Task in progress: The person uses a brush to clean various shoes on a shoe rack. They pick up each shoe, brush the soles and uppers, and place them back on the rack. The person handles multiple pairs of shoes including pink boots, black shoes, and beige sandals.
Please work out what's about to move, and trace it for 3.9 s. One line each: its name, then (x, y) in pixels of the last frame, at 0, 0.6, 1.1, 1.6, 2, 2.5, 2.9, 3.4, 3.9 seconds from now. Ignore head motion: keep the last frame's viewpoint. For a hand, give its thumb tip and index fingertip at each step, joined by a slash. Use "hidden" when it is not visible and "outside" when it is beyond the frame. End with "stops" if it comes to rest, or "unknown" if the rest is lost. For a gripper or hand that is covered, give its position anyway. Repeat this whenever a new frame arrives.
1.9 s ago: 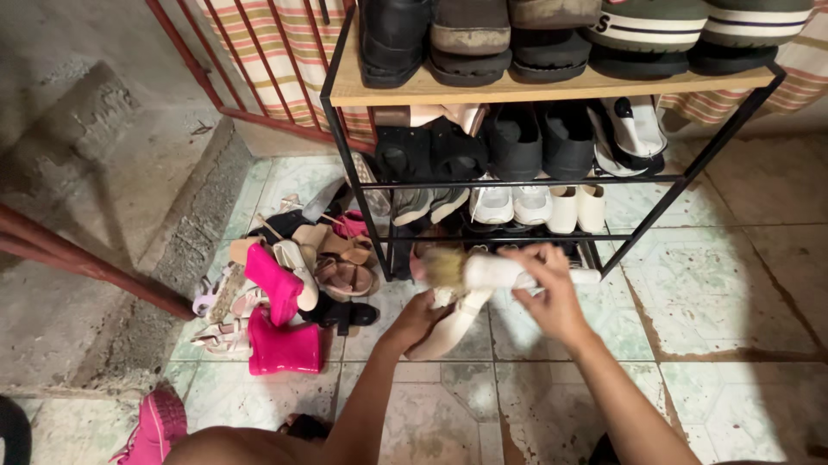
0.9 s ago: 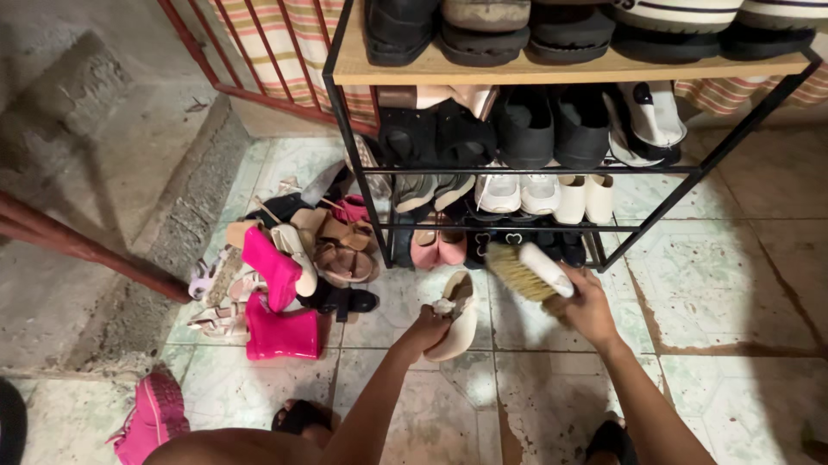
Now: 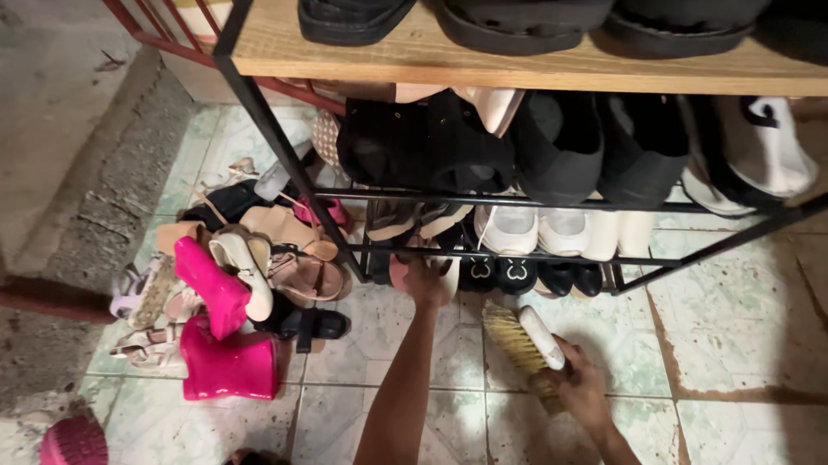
white hand brush with yellow bristles: (530, 349) (506, 347) (456, 343) (421, 344) (430, 347) (434, 341) (464, 377) outside (502, 451)
small cream shoe with bow: (243, 274) (243, 274) (243, 274) (245, 272) (240, 273) (309, 291) (314, 308) (488, 361) (497, 372)
left hand: (434, 258)/(429, 254) (437, 258)/(415, 246) (350, 289)/(323, 289) (262, 313)/(261, 310) (266, 310)/(270, 298) (315, 330)/(323, 304) (237, 348)/(302, 317) (431, 394)/(469, 372) (445, 394)/(493, 388)
right hand: (547, 373)/(551, 339) (523, 367)/(526, 338) (471, 360)/(473, 327) (438, 362)/(438, 329) (443, 365)/(444, 329) (450, 367)/(453, 325) (475, 415)/(474, 361) outside/(552, 460) outside/(552, 454)

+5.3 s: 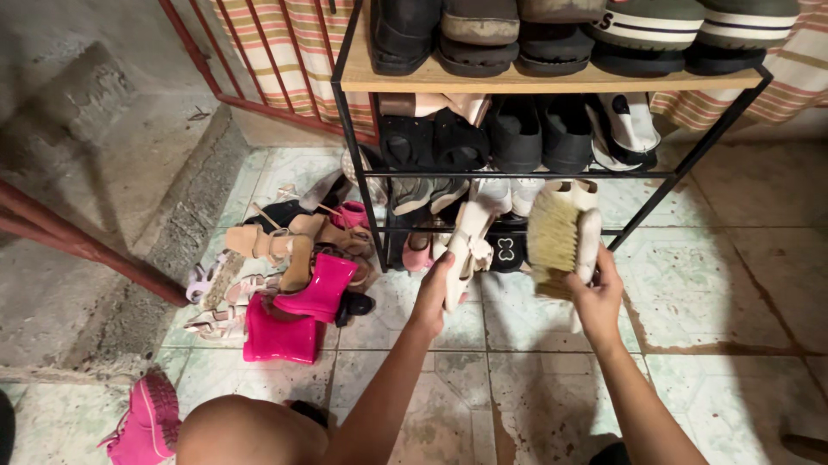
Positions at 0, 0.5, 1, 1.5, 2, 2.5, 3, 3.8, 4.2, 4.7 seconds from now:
white hand brush with yellow bristles: (567, 243) (564, 250) (542, 252) (540, 247) (513, 268) (505, 269) (487, 264) (535, 261) (525, 274) (480, 277)
small cream shoe with bow: (467, 249) (497, 265) (491, 273) (481, 268) (467, 286) (455, 274) (434, 261) (437, 259) (433, 264) (451, 268)
left hand: (450, 258)/(461, 258) (471, 286)/(466, 268) (472, 292)/(464, 267) (458, 286)/(456, 268) (479, 279)/(468, 271) (460, 282)/(454, 258) (440, 268)/(421, 244) (426, 261)/(419, 250) (423, 267)/(416, 256) (455, 271)/(456, 257)
right hand: (563, 274)/(577, 241) (576, 275)/(585, 241) (555, 279)/(569, 244) (553, 274)/(560, 246) (523, 291)/(529, 249) (521, 295)/(523, 255) (500, 292)/(509, 254) (544, 295)/(557, 261) (529, 303)/(546, 266) (510, 302)/(503, 265)

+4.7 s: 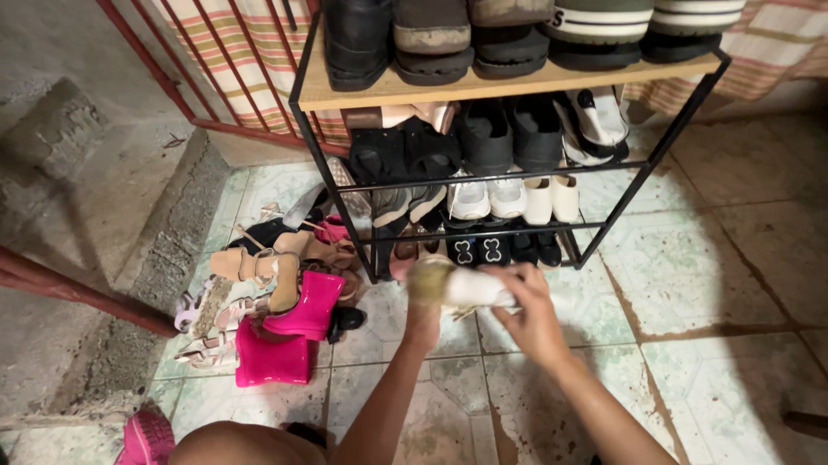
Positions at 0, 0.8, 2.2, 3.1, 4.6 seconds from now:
white hand brush with yellow bristles: (463, 287) (533, 276) (472, 320) (528, 279) (472, 316)
small cream shoe with bow: (437, 278) (433, 270) (421, 274) (425, 290) (405, 264)
left hand: (441, 281)/(442, 266) (413, 272)/(410, 260) (421, 276)/(413, 263) (417, 285)/(411, 274) (393, 262)/(388, 255)
right hand: (495, 310)/(485, 273) (549, 299)/(555, 267) (496, 328)/(481, 312) (551, 302)/(545, 269) (490, 327)/(488, 304)

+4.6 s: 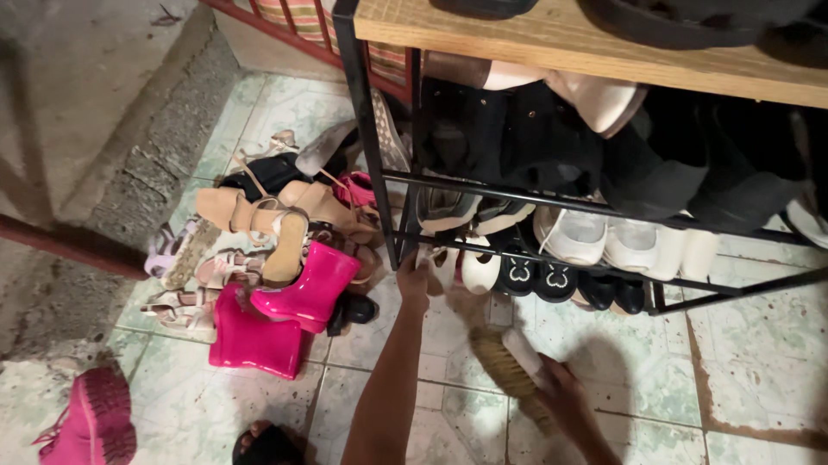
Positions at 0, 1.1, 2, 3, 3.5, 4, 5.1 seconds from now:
white hand brush with yellow bristles: (515, 364) (520, 358) (508, 368) outside (616, 422) (689, 390) (723, 407)
glossy pink rain boot: (312, 289) (310, 286) (296, 286) (526, 334) (583, 441) (567, 413) (552, 384)
left hand: (425, 259)/(420, 247) (339, 288)/(318, 300) (305, 307)/(283, 303) (464, 374)/(471, 349) (562, 432)/(546, 390) (559, 439)/(541, 378) (562, 454)/(505, 374)
right hand: (537, 388)/(541, 355) (527, 376)/(529, 361) (519, 376)/(512, 370) outside outside outside/(752, 428) outside/(780, 441)

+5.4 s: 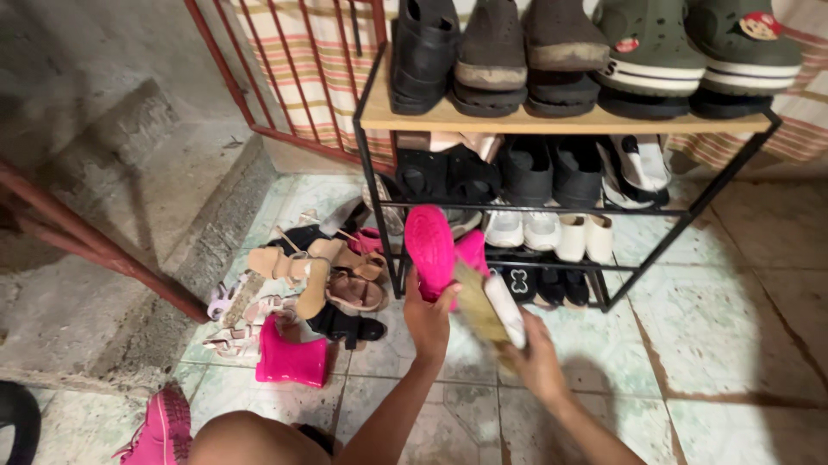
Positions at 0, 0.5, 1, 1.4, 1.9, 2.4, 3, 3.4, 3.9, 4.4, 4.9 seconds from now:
white hand brush with yellow bristles: (493, 313) (498, 318) (468, 318) (531, 280) (543, 281) (559, 283) (547, 289) (516, 311) (589, 268) (529, 305) (530, 297)
glossy pink rain boot: (442, 252) (457, 246) (481, 271) (478, 285) (478, 275) (457, 267) (453, 281) (444, 281) (517, 364) (508, 370) (507, 362)
left hand: (462, 285)/(430, 261) (476, 287)/(430, 259) (447, 284)/(452, 281) (452, 289)/(469, 288) (464, 294)/(491, 304) (452, 297)/(472, 306) (449, 303)/(467, 316) (439, 295)/(465, 307) (484, 354)/(497, 317) (464, 334)/(476, 327) (464, 329)/(476, 321)
right hand: (506, 341)/(513, 309) (504, 348)/(514, 317) (508, 347)/(507, 310) (556, 311)/(568, 289) (567, 313)/(570, 278) (583, 317)/(586, 278) (572, 316)/(574, 273) (543, 331)/(540, 293) (590, 305)/(604, 273) (553, 324)/(550, 293) (548, 325)/(548, 290)

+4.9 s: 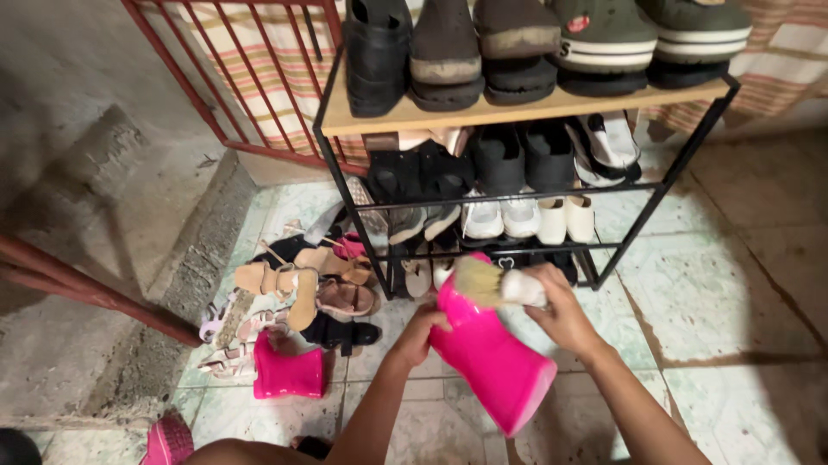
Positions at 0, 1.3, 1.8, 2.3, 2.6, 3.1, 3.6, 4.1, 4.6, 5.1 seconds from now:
white hand brush with yellow bristles: (505, 285) (534, 257) (619, 241) (614, 241) (614, 238) (612, 241) (592, 244) (479, 280) (416, 325) (441, 340)
glossy pink rain boot: (492, 351) (491, 331) (524, 210) (534, 147) (536, 144) (552, 134) (555, 139) (555, 139) hidden hidden
glossy pink rain boot: (287, 371) (287, 371) (287, 371) (287, 371) (287, 371) (287, 371) (287, 371) (287, 371) (287, 371) (304, 372)
left hand: (446, 324)/(457, 315) (457, 317)/(461, 299) (501, 227)/(499, 228) (546, 128)/(525, 168) (552, 118)/(529, 164) (574, 119)/(529, 167) (548, 154)/(518, 182) (432, 243)/(454, 241) (348, 329)/(352, 336) (316, 374)/(308, 393)
right hand: (525, 311)/(520, 277) (561, 287)/(566, 260) (623, 274)/(636, 254) (618, 273)/(628, 252) (613, 270)/(629, 249) (612, 274)/(626, 251) (593, 270)/(602, 253) (489, 307)/(489, 282) (428, 343)/(429, 322) (449, 356)/(447, 336)

